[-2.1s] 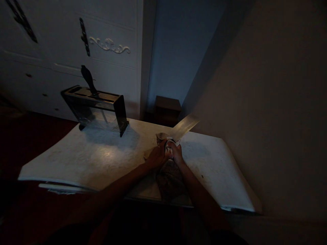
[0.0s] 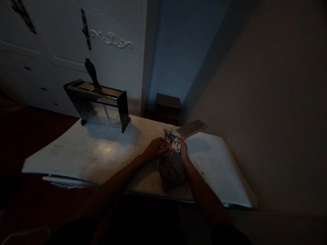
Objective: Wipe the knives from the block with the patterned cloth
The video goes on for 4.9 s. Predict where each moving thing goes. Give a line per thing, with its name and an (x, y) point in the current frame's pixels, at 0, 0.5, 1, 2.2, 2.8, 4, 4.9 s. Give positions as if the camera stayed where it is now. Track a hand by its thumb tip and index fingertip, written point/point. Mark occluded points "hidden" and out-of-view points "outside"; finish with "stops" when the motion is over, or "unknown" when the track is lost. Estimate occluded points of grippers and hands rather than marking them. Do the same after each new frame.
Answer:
cleaver with black handle: (183, 133) (183, 134) (179, 133) (178, 131) (177, 131) (171, 131) (172, 132)
patterned brown and white cloth: (172, 162) (173, 161) hidden (168, 163) (173, 160) (177, 156) (175, 155)
left hand: (170, 148)/(171, 146) (167, 145)/(170, 141) (157, 138)/(159, 132) (160, 143)/(162, 139) (162, 141)/(159, 137) (153, 131)/(149, 129) (158, 136)/(155, 124)

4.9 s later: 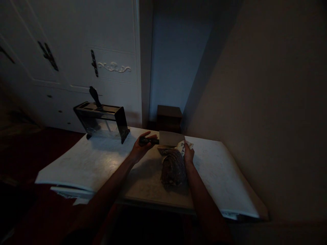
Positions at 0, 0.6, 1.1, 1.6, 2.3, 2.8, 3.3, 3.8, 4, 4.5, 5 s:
cleaver with black handle: (165, 140) (149, 134) (77, 81) (81, 78) (91, 88) (100, 98) (107, 106) (110, 119) (111, 121) stops
left hand: (151, 144)/(150, 134) (135, 134)/(132, 128) (56, 51)/(48, 51) (71, 35)/(64, 39) (90, 55)/(86, 55) unknown

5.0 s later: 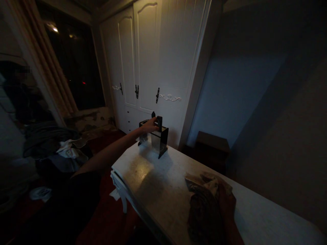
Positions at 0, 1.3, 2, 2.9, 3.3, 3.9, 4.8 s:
honing steel with black handle: (153, 117) (153, 121) (149, 99) (191, 143) (204, 159) (210, 168) (220, 182)
patterned brown and white cloth: (205, 202) (206, 201) (206, 201) (204, 204) (205, 205) (206, 207) (207, 210)
left hand: (159, 129)/(160, 122) (154, 112)/(153, 111) (150, 86)/(147, 85) (184, 130)/(179, 130) (194, 147)/(192, 148) unknown

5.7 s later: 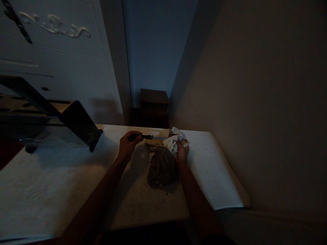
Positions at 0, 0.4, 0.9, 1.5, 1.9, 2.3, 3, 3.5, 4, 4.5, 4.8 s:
honing steel with black handle: (155, 137) (149, 138) (149, 143) (159, 145) (166, 141) (165, 137) (167, 136) (169, 138) stops
patterned brown and white cloth: (165, 159) (165, 159) (166, 160) (163, 162) (159, 171) (158, 173) stops
left hand: (143, 137)/(140, 134) (136, 133)/(131, 135) (137, 138)/(132, 145) (146, 149)/(144, 146) (149, 147)/(149, 148) (149, 146)/(148, 148) (149, 146)/(149, 147) (152, 149)/(151, 147) stops
right hand: (177, 138)/(178, 138) (180, 139)/(179, 138) (182, 140)/(180, 140) (179, 140)/(178, 140) (163, 146)/(164, 147) (159, 149)/(159, 145) (162, 149)/(162, 143) (163, 149)/(161, 145) (163, 149)/(161, 146) (166, 145)/(167, 144) (166, 148)/(164, 145)

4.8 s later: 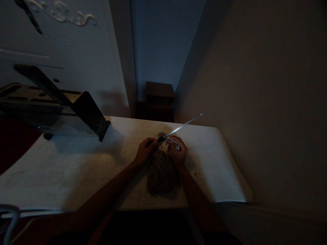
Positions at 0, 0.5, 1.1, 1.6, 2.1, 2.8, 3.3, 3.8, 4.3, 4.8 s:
honing steel with black handle: (172, 133) (172, 133) (169, 129) (166, 128) (163, 127) (169, 133) (167, 133) (164, 130) (160, 128) (164, 130)
patterned brown and white cloth: (162, 166) (162, 166) (162, 167) (161, 167) (162, 169) (163, 173) (162, 176) (163, 175) (162, 169) (160, 171)
left hand: (158, 142)/(157, 142) (157, 142)/(157, 143) (156, 138)/(157, 143) (154, 136)/(155, 146) (157, 140)/(158, 145) (160, 145)/(163, 143) (156, 139)/(160, 149) (153, 137)/(152, 152) (152, 133)/(152, 146) (154, 135)/(153, 150)
right hand: (171, 141)/(169, 138) (168, 143)/(166, 138) (166, 141)/(165, 138) (165, 140)/(165, 138) (166, 139)/(168, 139) (164, 143)/(168, 142) (163, 144)/(165, 142) (161, 142)/(163, 140) (169, 136)/(170, 136) (162, 141)/(161, 136)

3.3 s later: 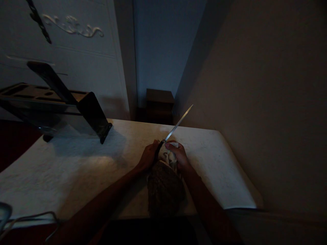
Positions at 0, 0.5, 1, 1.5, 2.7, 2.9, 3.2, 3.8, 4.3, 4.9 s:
honing steel with black handle: (170, 134) (167, 131) (162, 130) (167, 131) (163, 130) (165, 130) (170, 133) (169, 132) (165, 130) (168, 134)
patterned brown and white cloth: (166, 179) (166, 179) (165, 172) stops
left hand: (159, 140)/(162, 151) (156, 138)/(155, 154) (154, 134)/(155, 148) (157, 137)/(156, 152) (157, 137)/(157, 148) (160, 141)/(157, 146) (162, 145)/(157, 146) (162, 144)/(158, 145) (155, 138)/(156, 141) (159, 141)/(156, 144)
right hand: (166, 145)/(167, 144) (164, 144)/(166, 142) (171, 137)/(173, 138) (165, 142)/(164, 138) (167, 142)/(166, 140) (167, 143)/(166, 141) (167, 143)/(166, 140) (166, 142)/(165, 140) (167, 141)/(166, 139) (169, 141)/(165, 138)

